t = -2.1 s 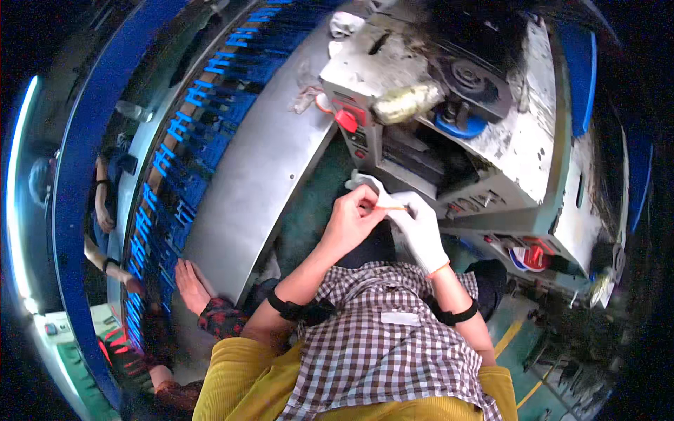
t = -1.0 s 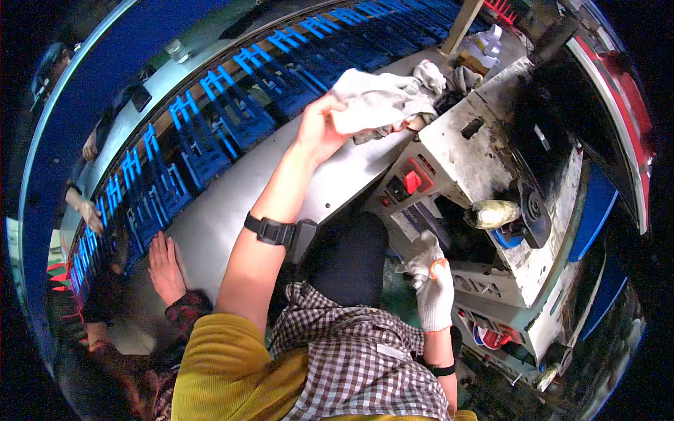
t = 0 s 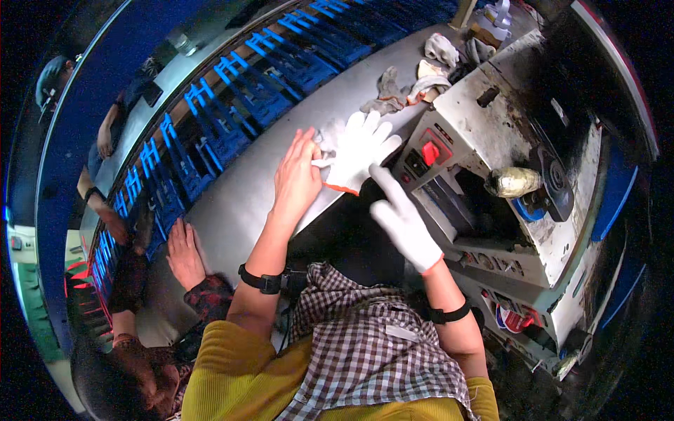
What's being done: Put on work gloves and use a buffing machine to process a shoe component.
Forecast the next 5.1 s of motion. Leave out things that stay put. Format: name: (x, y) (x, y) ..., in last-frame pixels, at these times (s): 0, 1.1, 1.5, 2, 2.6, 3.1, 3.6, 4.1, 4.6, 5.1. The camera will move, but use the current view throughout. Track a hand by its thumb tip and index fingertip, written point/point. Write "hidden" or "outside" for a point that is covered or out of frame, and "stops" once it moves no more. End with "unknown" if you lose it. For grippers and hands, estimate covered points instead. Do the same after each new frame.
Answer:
stained white work glove with orange cuff: hidden (398, 203) (393, 212) (373, 228) (405, 223) (402, 236) (412, 220) (413, 219) (413, 214) (403, 219)
left hand: (306, 166)/(312, 158) (385, 230)/(378, 206) (383, 209)/(387, 195) (372, 192)/(371, 171) (389, 185)/(396, 190) (382, 183)/(383, 170) (355, 169)/(370, 164) (387, 210)/(388, 175) (377, 196)/(380, 175) (388, 203)/(396, 196)
right hand: (366, 204)/(368, 168) (420, 200)/(404, 170) (398, 228)/(391, 207) (394, 235)/(385, 220) (424, 213)/(414, 187) (421, 237)/(412, 210) (440, 226)/(427, 202) (433, 232)/(417, 203) (433, 221)/(428, 193) (431, 218)/(415, 194)

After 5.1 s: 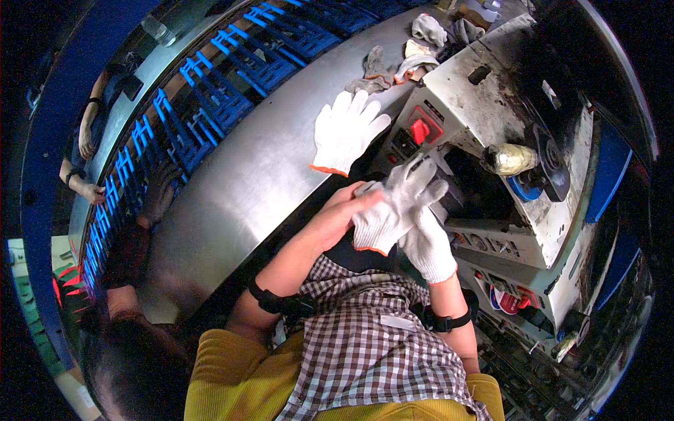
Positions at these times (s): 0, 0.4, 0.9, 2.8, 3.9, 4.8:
stained white work glove with orange cuff: (392, 208) (371, 166) (403, 182) hidden (293, 156) (293, 156)
stained white work glove with orange cuff: (415, 65) (415, 65) (415, 65) (421, 60) (353, 159) (356, 185)
left hand: (374, 191)/(380, 182) (362, 195)/(365, 151) (382, 236)/(405, 201) (422, 75)/(417, 55) (355, 146)/(366, 151) (344, 177)/(364, 166)
right hand: (423, 206)/(402, 179) (432, 189)/(416, 166) (459, 191)/(399, 169) (445, 207)/(430, 212) (373, 186)/(393, 143) (405, 191)/(364, 195)

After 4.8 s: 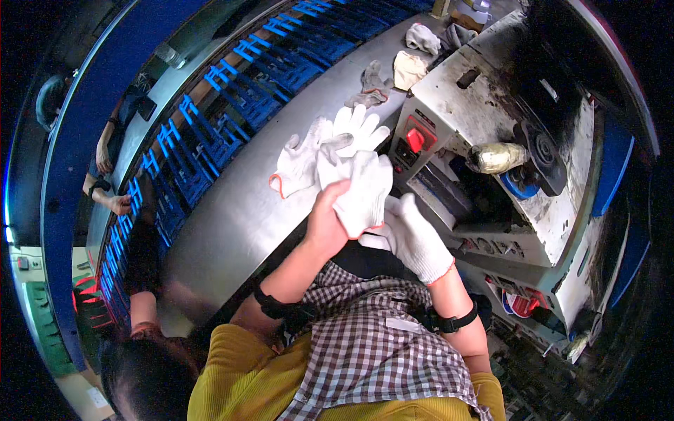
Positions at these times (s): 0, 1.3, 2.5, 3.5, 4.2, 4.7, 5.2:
stained white work glove with orange cuff: (358, 189) (340, 164) (340, 164) (332, 157) (368, 194) (382, 201) (381, 207)
left hand: (348, 183)/(368, 173) (308, 163)/(286, 129) (387, 187)/(407, 182) (358, 187)/(355, 175) (303, 162)/(367, 150) (366, 181)/(385, 151) (364, 182)/(374, 151)
right hand: (404, 194)/(368, 199) (450, 187)/(406, 170) (379, 250)/(387, 201) (377, 191)/(368, 173) (371, 250)/(371, 244) (381, 266)/(372, 257) (381, 261)/(373, 251)

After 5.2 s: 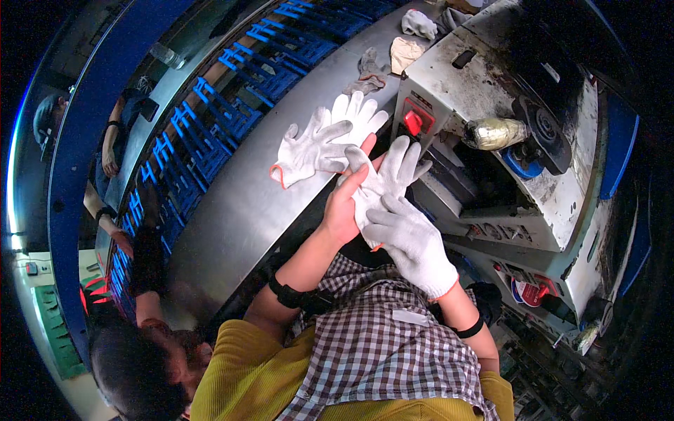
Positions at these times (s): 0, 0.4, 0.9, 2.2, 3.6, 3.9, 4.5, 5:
clean white work glove with orange cuff: (356, 117) (356, 117) (356, 117) (356, 117) (404, 191) (410, 195) (420, 205) (410, 189)
stained white work glove with orange cuff: (381, 187) (380, 189) (411, 213) (425, 200) (425, 239) (423, 252) (419, 253) hidden
left hand: (364, 163)/(375, 135) (356, 160)/(365, 134) (419, 214)/(407, 202) (330, 171)/(335, 155) (409, 203)/(398, 195) (411, 212)/(404, 209) (415, 227)/(423, 212) (427, 191)/(430, 176)
right hand: (383, 243)/(374, 232) (389, 234)/(385, 222) (421, 207)/(414, 205) (442, 202)/(441, 202) (411, 224)/(417, 212) (410, 223)/(411, 221) (426, 209)/(423, 212) (397, 229)/(399, 223)

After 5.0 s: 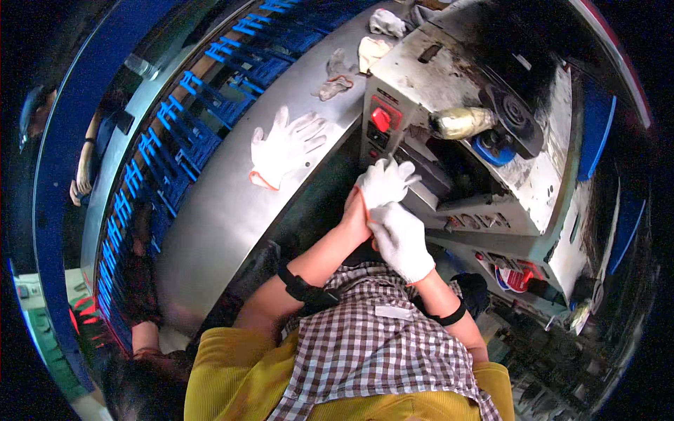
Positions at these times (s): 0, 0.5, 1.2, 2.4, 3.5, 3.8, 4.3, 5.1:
stained white work glove with orange cuff: hidden hidden hidden (408, 204) (386, 204) (391, 203) (388, 210) (439, 220)
left hand: (402, 185)/(404, 170) (385, 169)/(390, 158) (397, 176)/(407, 171) (384, 197)/(390, 186) (372, 189)/(364, 152) (361, 182)/(349, 142) (354, 173)/(352, 149) (261, 133)/(269, 120)
right hand: (373, 223)/(374, 217) (363, 230)/(366, 224) (363, 237)/(367, 232) (452, 206)/(441, 184) (416, 223)/(412, 212) (430, 218)/(421, 206) (426, 225)/(427, 221) (466, 210)/(439, 205)

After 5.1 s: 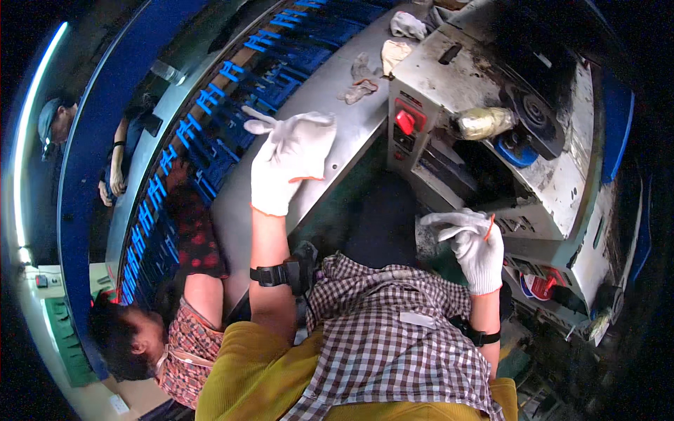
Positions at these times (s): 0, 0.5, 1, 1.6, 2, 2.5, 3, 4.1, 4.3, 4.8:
stained white work glove with orange cuff: (300, 145) (317, 150) (324, 144) (338, 152) (336, 154) (305, 162) (306, 125) (319, 129) (335, 140) (407, 246)
stained white work glove with orange cuff: (463, 224) (459, 208) (437, 223) (461, 217) (460, 217) (462, 218) (463, 219) (462, 219) (461, 216) (469, 248)
left hand: (287, 137)/(295, 124) (318, 171)/(317, 155) (314, 138)/(313, 117) (331, 161)/(331, 136) (324, 139)/(326, 131) (278, 146)/(278, 146) (291, 94)/(305, 99) (312, 123)/(308, 116) (318, 133)/(329, 121) (406, 175)/(429, 142)
right hand: (490, 214)/(464, 208) (490, 212)/(449, 188) (473, 215)/(458, 215) (489, 215)/(465, 202) (487, 211)/(454, 198) (488, 216)/(466, 203) (490, 215)/(463, 200) (488, 221)/(471, 207) (482, 219)/(475, 208) (494, 239)/(484, 231)

